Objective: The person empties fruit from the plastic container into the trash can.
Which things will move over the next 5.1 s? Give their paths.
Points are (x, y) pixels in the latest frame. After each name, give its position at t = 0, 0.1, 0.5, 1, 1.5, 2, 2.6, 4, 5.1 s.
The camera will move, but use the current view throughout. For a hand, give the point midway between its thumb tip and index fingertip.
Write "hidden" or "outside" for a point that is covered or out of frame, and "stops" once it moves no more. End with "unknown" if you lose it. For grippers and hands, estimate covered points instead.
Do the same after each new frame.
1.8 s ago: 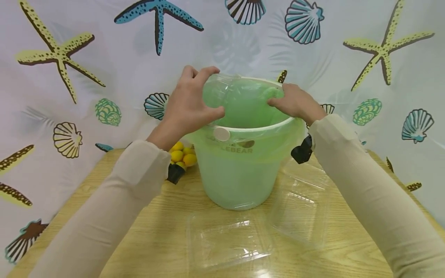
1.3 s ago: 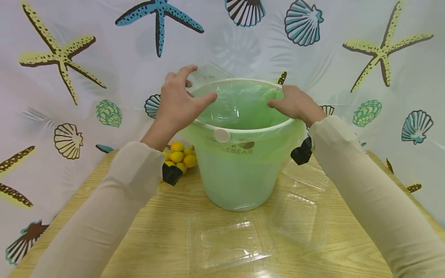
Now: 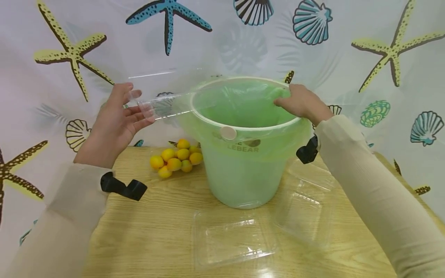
clear plastic container: (174, 93) (165, 96) (142, 113) (149, 154) (161, 188) (171, 204) (176, 212) stops
left hand: (135, 91) (128, 94) (105, 117) (113, 151) (133, 181) (144, 191) (147, 200) (143, 158) (145, 165)

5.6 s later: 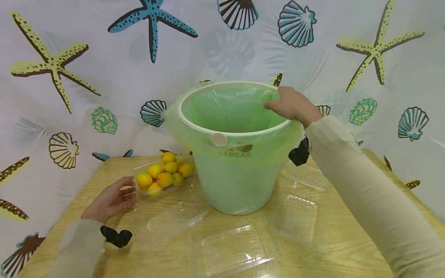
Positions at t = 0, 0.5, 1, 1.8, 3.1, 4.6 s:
clear plastic container: (163, 175) (161, 176) (159, 177) (155, 175) (132, 150) (134, 96)
pile of small yellow fruit: (163, 173) (160, 174) (158, 174) (154, 174) (132, 148) (134, 93)
left hand: (133, 175) (130, 171) (127, 172) (127, 175) (103, 152) (99, 102)

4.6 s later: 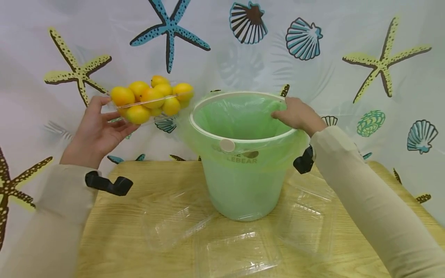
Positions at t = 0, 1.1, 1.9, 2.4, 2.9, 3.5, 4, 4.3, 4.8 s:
clear plastic container: (151, 103) (208, 105) (215, 109) (219, 108) (224, 109) (221, 106) (213, 105) (199, 104) (168, 107)
pile of small yellow fruit: (151, 100) (207, 100) (214, 108) (226, 117) hidden hidden hidden hidden hidden
left hand: (119, 107) (170, 99) (185, 98) (195, 97) (208, 103) (185, 95) (169, 100) (159, 102) (130, 111)

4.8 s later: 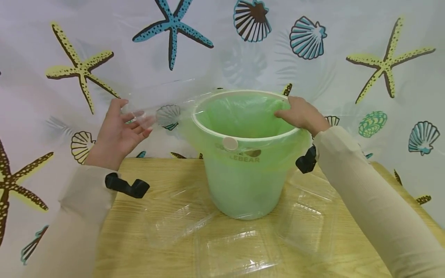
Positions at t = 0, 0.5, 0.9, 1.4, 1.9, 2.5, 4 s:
clear plastic container: (170, 104) (148, 124) (150, 138) (160, 165) (167, 179) (168, 186) (168, 185)
left hand: (132, 108) (111, 129) (122, 142) (133, 159) (139, 171) (145, 181) (132, 173)

